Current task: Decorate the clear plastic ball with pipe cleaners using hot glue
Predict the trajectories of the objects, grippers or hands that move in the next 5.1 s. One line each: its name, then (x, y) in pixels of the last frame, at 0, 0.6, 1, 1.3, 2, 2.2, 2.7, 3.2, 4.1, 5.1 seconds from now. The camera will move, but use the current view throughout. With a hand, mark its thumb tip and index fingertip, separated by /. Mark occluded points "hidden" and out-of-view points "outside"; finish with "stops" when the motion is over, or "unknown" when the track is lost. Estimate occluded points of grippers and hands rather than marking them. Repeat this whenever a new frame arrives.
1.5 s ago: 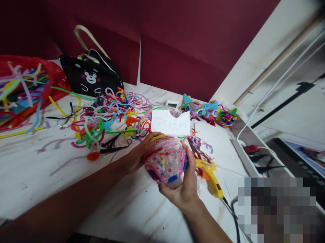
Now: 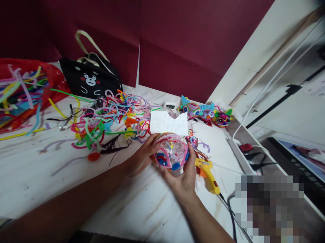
clear plastic ball decorated with pipe cleaners: (171, 153) (171, 152) (171, 152) (170, 152) (165, 157) (164, 157) (159, 151) (156, 146) (157, 145) (159, 141)
left hand: (162, 143)/(166, 135) (168, 162)/(170, 137) (168, 157)/(170, 139) (167, 149)/(171, 140) (159, 152)/(161, 154) (160, 153)/(161, 154) (154, 149)/(155, 147) (153, 143)/(153, 143) (151, 141)/(154, 140) (152, 141)/(151, 137)
right hand: (162, 164)/(189, 142) (162, 161)/(190, 142) (161, 163)/(187, 141) (163, 166)/(185, 141) (161, 170)/(178, 145) (160, 170)/(179, 145) (154, 163)/(175, 140) (151, 159)/(169, 136) (149, 160)/(173, 135) (151, 160)/(174, 136)

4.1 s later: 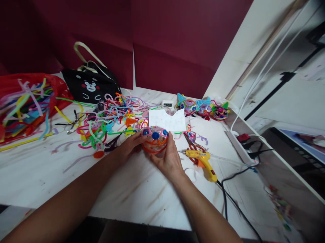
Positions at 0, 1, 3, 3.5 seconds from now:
left hand: (149, 136)/(152, 136) (150, 137)/(150, 134) (156, 140)/(152, 118) (157, 146)/(152, 119)

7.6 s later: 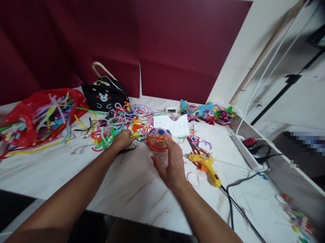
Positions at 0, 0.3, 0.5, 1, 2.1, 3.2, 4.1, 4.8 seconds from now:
orange pipe cleaner triangle: (137, 127) (137, 127) (137, 127) hidden (152, 147) (141, 162) stops
orange pipe cleaner disc: (109, 156) (109, 156) (109, 156) (109, 156) (109, 156) (110, 156) (113, 153) (130, 123)
green pipe cleaner: (133, 136) (134, 129) (123, 120) hidden (126, 136) (126, 136) (126, 136) hidden
left hand: (138, 137)/(132, 138) (135, 132)/(132, 132) (125, 126)/(122, 126) (141, 127)/(140, 124) (153, 147)/(151, 149) (112, 155)/(111, 153) (116, 151)/(109, 152) (129, 127)/(127, 122)
right hand: (155, 156)/(164, 139) (150, 163)/(154, 147) (148, 163)/(150, 152) (148, 162)/(149, 154) (155, 154)/(153, 161) (145, 167)/(142, 171) (144, 166)/(144, 170) (144, 166)/(146, 171)

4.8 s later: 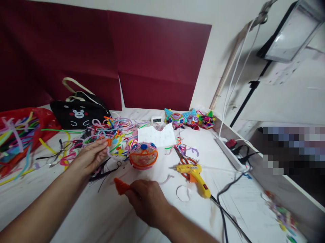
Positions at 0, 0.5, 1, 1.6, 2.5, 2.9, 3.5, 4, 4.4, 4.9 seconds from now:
orange pipe cleaner triangle: (121, 186) (124, 192) stops
orange pipe cleaner disc: (109, 142) (108, 144) (111, 150) (109, 155) (108, 162) (109, 161) (110, 160) (118, 158) (116, 164) (119, 173)
left hand: (109, 147)/(106, 141) (111, 145)/(106, 145) (112, 150)/(108, 150) (113, 154)/(114, 152) (115, 163)/(114, 165) (117, 160)/(114, 165) (118, 160)/(115, 165) (115, 162)/(117, 163) (114, 163)/(118, 165) (117, 171)/(117, 175)
right hand: (126, 193)/(129, 198) (128, 196)/(131, 202) (122, 181)/(123, 167) (119, 164)/(117, 168) (118, 170)/(118, 171) (120, 169)/(120, 173) (120, 171)/(118, 173) (122, 169)/(119, 171) (117, 171)/(122, 158) (121, 175)/(120, 177)

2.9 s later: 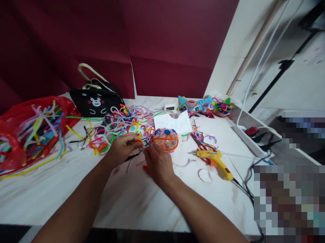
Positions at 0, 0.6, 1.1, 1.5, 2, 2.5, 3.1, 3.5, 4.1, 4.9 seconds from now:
orange pipe cleaner disc: (139, 143) (139, 142) (144, 140) (144, 145) (146, 154) (148, 152) (149, 149) (153, 142) (183, 142) hidden
left hand: (143, 142)/(140, 147) (145, 143)/(141, 147) (142, 144)/(142, 145) (141, 146)/(143, 148) (144, 153)/(143, 156) (144, 149)/(141, 154) (142, 145)/(140, 150) (118, 127)/(118, 128) (123, 129)/(125, 127) (145, 126)/(143, 122)
right hand: (146, 151)/(145, 154) (146, 152)/(143, 155) (148, 151)/(145, 153) (145, 152)/(147, 141) (147, 156)/(146, 158) (146, 152)/(146, 157) (146, 149)/(146, 154) (160, 135)/(159, 142) (184, 137)/(182, 141) (173, 163)/(170, 171)

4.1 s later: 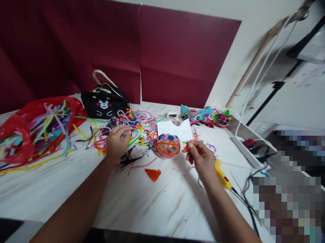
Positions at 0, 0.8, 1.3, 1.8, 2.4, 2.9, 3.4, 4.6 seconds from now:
orange pipe cleaner disc: (187, 147) hidden hidden hidden hidden hidden hidden (186, 186)
left hand: (130, 132)/(131, 130) (149, 130)/(147, 127) (146, 131)/(144, 127) (145, 125)/(143, 122) (143, 121)/(141, 121) (147, 124)/(145, 124) (152, 117)/(150, 117) (216, 152)/(203, 151)
right hand: (188, 142)/(185, 147) (176, 167)/(173, 175) (174, 167)/(171, 173) (170, 171)/(167, 176) (172, 174)/(168, 183) (171, 179)/(167, 184) (172, 180)/(170, 182) (203, 152)/(199, 143)

